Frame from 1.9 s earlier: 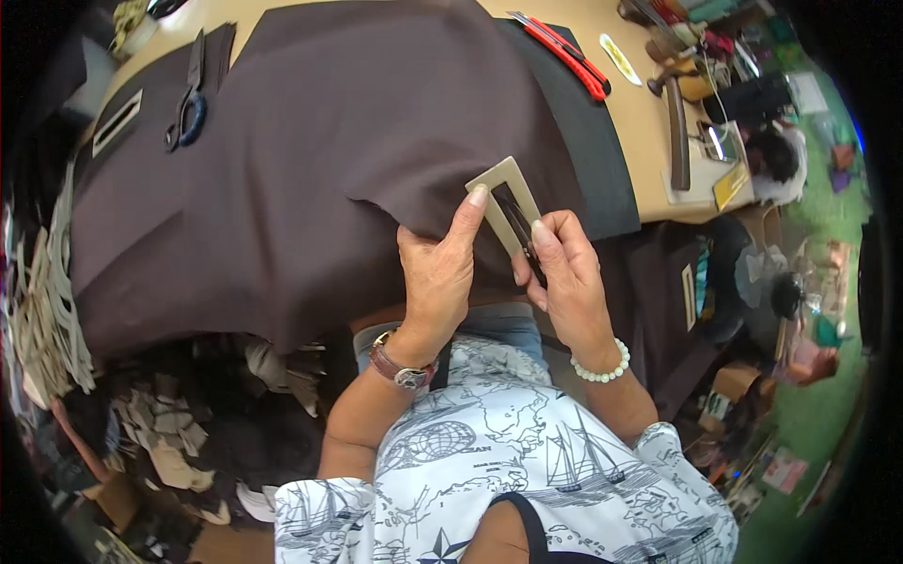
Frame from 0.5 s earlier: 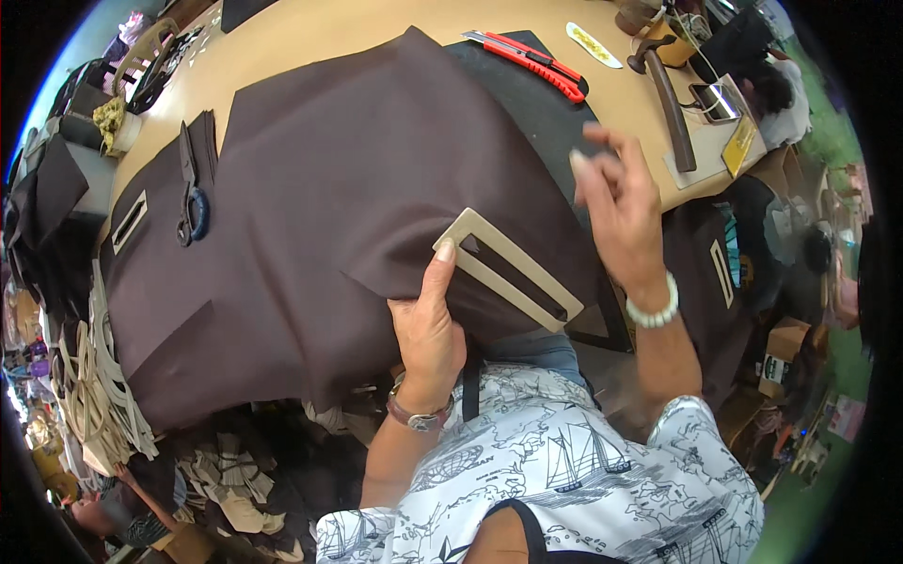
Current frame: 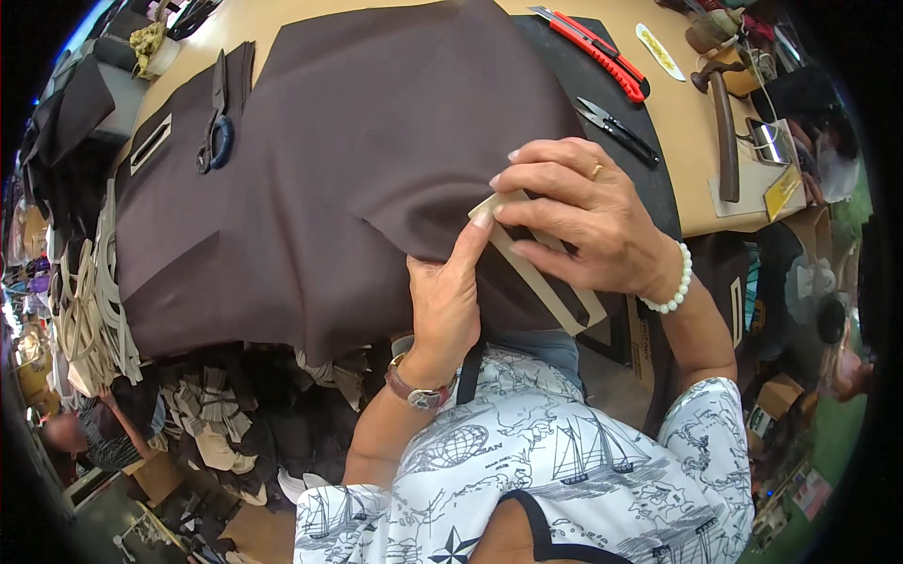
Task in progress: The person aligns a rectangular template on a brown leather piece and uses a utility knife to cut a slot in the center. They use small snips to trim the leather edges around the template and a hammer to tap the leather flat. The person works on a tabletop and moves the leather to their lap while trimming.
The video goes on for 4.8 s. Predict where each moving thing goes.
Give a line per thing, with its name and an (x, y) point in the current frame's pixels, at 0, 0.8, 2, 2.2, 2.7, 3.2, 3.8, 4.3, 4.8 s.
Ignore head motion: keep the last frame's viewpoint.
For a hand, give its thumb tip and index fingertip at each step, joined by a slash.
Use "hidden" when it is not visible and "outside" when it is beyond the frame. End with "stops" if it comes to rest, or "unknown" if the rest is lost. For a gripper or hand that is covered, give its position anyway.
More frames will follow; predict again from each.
brown leather panel with cream slot frame: (402, 176) (408, 189) (394, 198) (383, 187) (397, 175) (416, 181) (397, 192) stops
left hand: (481, 216)/(473, 190) (484, 216)/(487, 192) (288, 234)/(254, 194) (497, 221)/(510, 200) (462, 231)/(470, 215) (456, 234)/(473, 222) (425, 235)/(434, 219) (414, 227)/(405, 205) (416, 230)/(404, 204)
right hand: (521, 224)/(516, 206) (477, 188)/(484, 178) (564, 215)/(550, 180) (555, 216)/(540, 188) (559, 227)/(541, 202) (565, 220)/(565, 180) (542, 218)/(581, 132) (518, 214)/(541, 130) (452, 234)/(423, 158)

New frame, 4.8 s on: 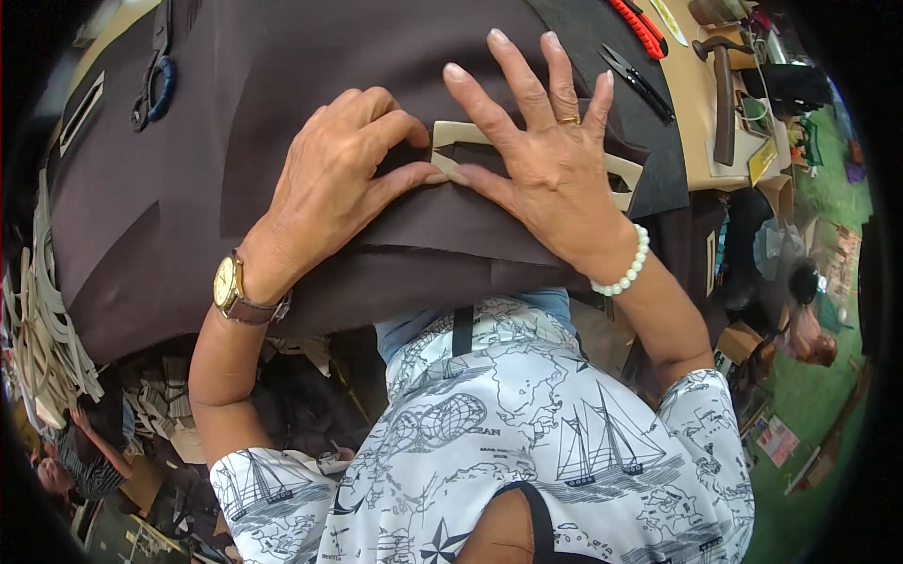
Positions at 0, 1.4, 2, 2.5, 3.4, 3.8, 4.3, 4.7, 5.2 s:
brown leather panel with cream slot frame: (402, 120) (368, 74) (382, 66) (377, 49) (461, 123) (457, 115) (467, 98) (453, 108) (446, 117)
left hand: (421, 172)/(408, 140) (235, 215)/(266, 137) (289, 98)/(204, 74) (182, 70)/(158, 41) (297, 238)/(245, 150) (536, 146)/(524, 134) (533, 146)/(529, 138) (517, 162)/(537, 149) (494, 177)/(494, 162)
right hand: (458, 176)/(441, 83) outside outside outside (687, 119)/(706, 96) (579, 146)/(577, 116) (576, 154)/(574, 119) (596, 156)/(591, 139) (573, 132)/(585, 78)

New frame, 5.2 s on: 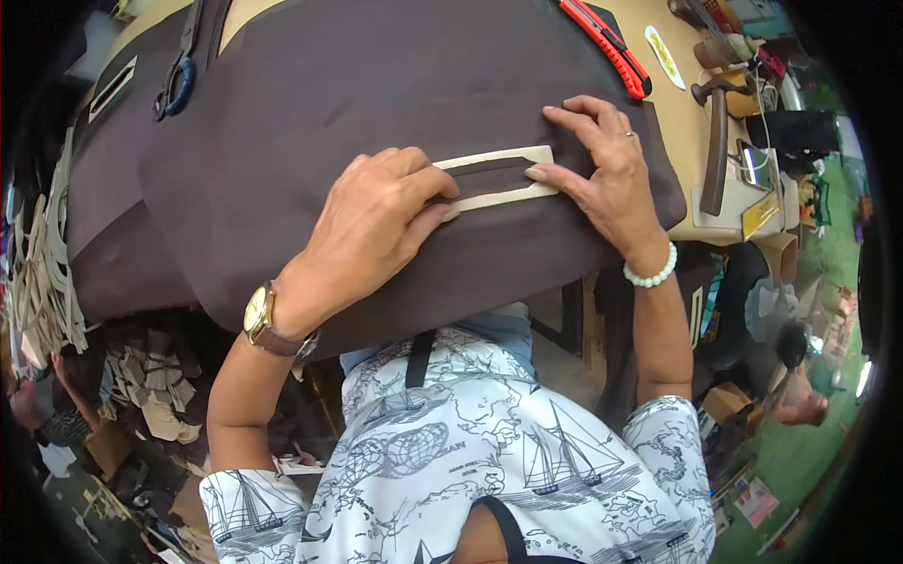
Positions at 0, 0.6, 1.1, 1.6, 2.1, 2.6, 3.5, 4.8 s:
brown leather panel with cream slot frame: (409, 148) (389, 159) (385, 161) (401, 152) (439, 144) (413, 147) (404, 149) (427, 125)
wooden-handled hammer: (715, 144) (715, 144) (715, 144) (715, 144) (722, 146) (667, 199) (544, 233) (714, 116)
left hand: (442, 208)/(443, 194) (390, 219)/(383, 203) (368, 227)/(344, 202) (368, 223)/(346, 200) (368, 241)/(370, 220) (449, 222)/(441, 203) (445, 224)/(437, 204) (417, 233)/(397, 158)
right hand: (535, 170)/(554, 116) (489, 178)/(505, 117) (467, 184)/(479, 124) (391, 212)/(395, 159) (712, 149)/(725, 159) (632, 242)/(652, 226) (546, 275)/(567, 260) (694, 128)/(704, 142)

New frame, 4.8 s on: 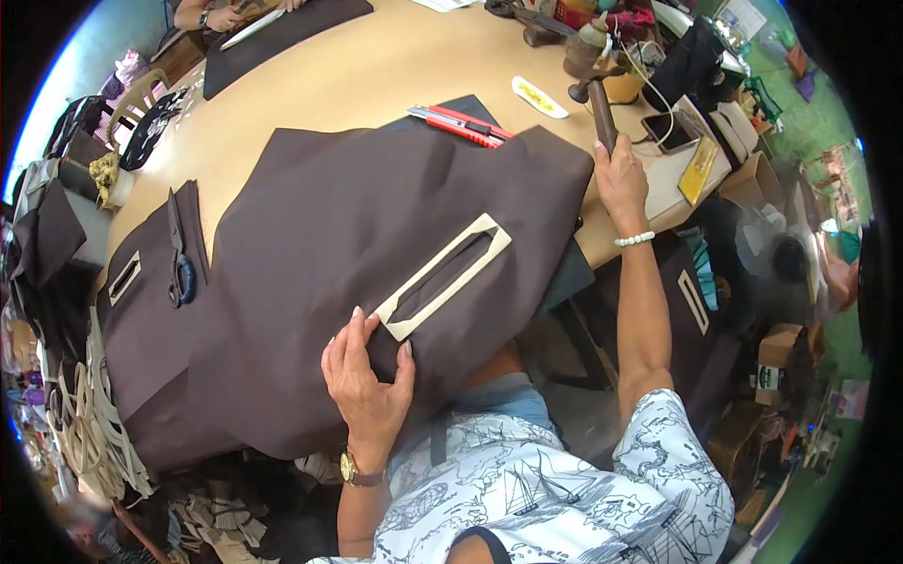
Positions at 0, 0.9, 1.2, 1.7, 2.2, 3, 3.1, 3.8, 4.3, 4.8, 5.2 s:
brown leather panel with cream slot frame: (374, 268) (353, 310) (284, 363) (314, 457) (281, 511) (174, 346) (174, 343) (176, 339) (174, 345) stops
wooden-handled hammer: (604, 120) (605, 154) stops
large scissors with blue handle: (179, 259) (179, 259) (179, 259) (179, 259) (179, 259) hidden hidden hidden hidden hidden (217, 200)
left hand: (395, 351)/(355, 306) (303, 385)/(288, 376) (180, 498)/(173, 489) outside (146, 555)/(141, 541) (104, 307)/(82, 313) (105, 306)/(84, 312) (133, 268)/(117, 264) (149, 245)/(136, 246) (151, 239)/(139, 240) (152, 236)/(140, 239)
right hand: (593, 143)/(611, 148) (587, 146)/(588, 113) (526, 195)/(522, 160) (408, 519)/(395, 521) (265, 535)/(238, 524) (191, 230)/(184, 203) (193, 232)/(188, 204) (191, 235)/(193, 197) (188, 237)/(191, 198) (200, 206)/(207, 176) (198, 195)/(201, 158)

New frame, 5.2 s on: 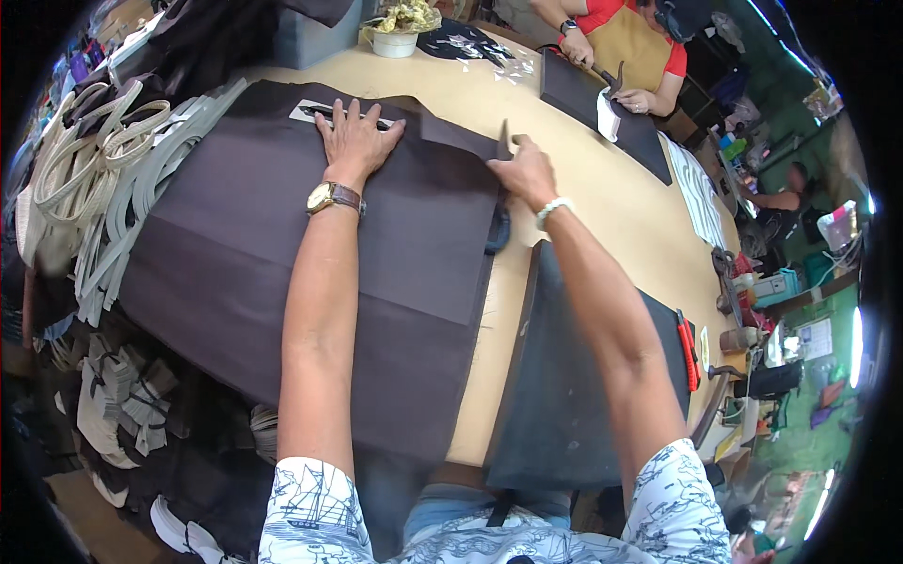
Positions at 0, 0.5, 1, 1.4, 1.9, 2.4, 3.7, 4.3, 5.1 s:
brown leather panel with cream slot frame: (658, 524) (658, 524) (658, 524) (658, 524) (658, 524) (658, 524) (654, 517) (622, 525) (292, 539)
large scissors with blue handle: (501, 190) (475, 182) (470, 204) stops
left hand: (400, 125)/(374, 106) (394, 125)/(370, 104) (399, 126)/(372, 105) (593, 161)/(584, 102) (657, 444)/(667, 393) (629, 463)/(664, 435) outside/(725, 529) (649, 513)/(655, 510) unknown
right hand: (491, 164)/(515, 140) (474, 138)/(488, 110) (507, 175)/(532, 157) (755, 295)/(688, 238) (725, 459)/(723, 420) (681, 476)/(681, 470) (686, 506)/(695, 499) (655, 531)/(686, 515) outside

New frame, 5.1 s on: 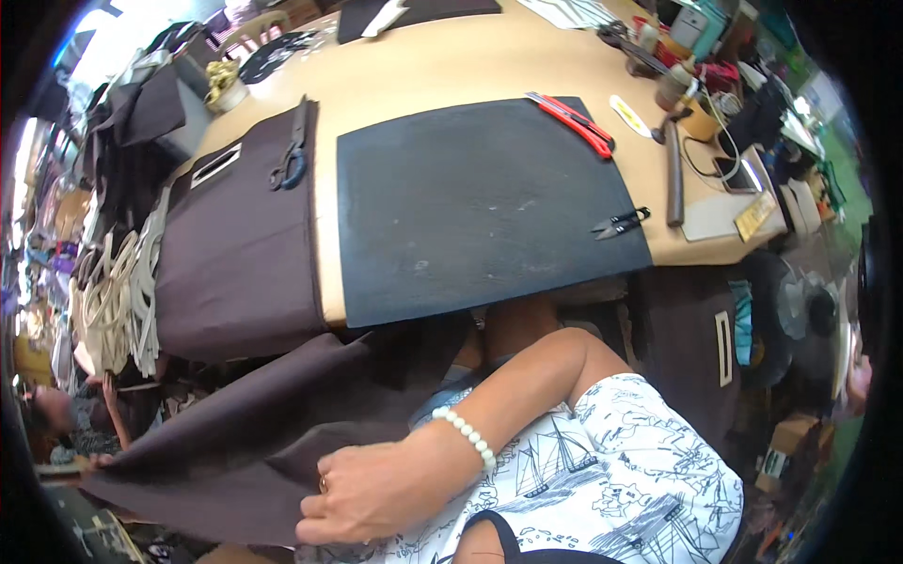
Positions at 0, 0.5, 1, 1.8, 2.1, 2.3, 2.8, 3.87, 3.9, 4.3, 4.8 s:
brown leather panel with cream slot frame: (275, 437) (376, 295) (429, 249) (448, 253) (436, 252) stops
small black thread snips: (621, 223) (621, 223) (621, 223) (644, 231) (602, 239) stops
red utility knife: (574, 124) (574, 124) (574, 124) (574, 124) (574, 124) (574, 119) (489, 154) (450, 149) (447, 148) (455, 143) (472, 159)
left hand: (94, 425)/(89, 412) (270, 108)/(256, 86) (432, 114)/(415, 59) (524, 282)/(508, 217) (487, 204)/(466, 150) (433, 158)/(419, 116) (427, 170)/(413, 128) stops
right hand: (347, 531)/(328, 520) (494, 280)/(505, 254) (579, 233)/(591, 213) (645, 235)/(649, 232) (619, 204)/(628, 185) (588, 125)/(603, 111) (511, 175)/(487, 131) (475, 153)/(448, 142) (466, 147)/(444, 141) (469, 143)/(448, 134) (497, 155)/(463, 149)

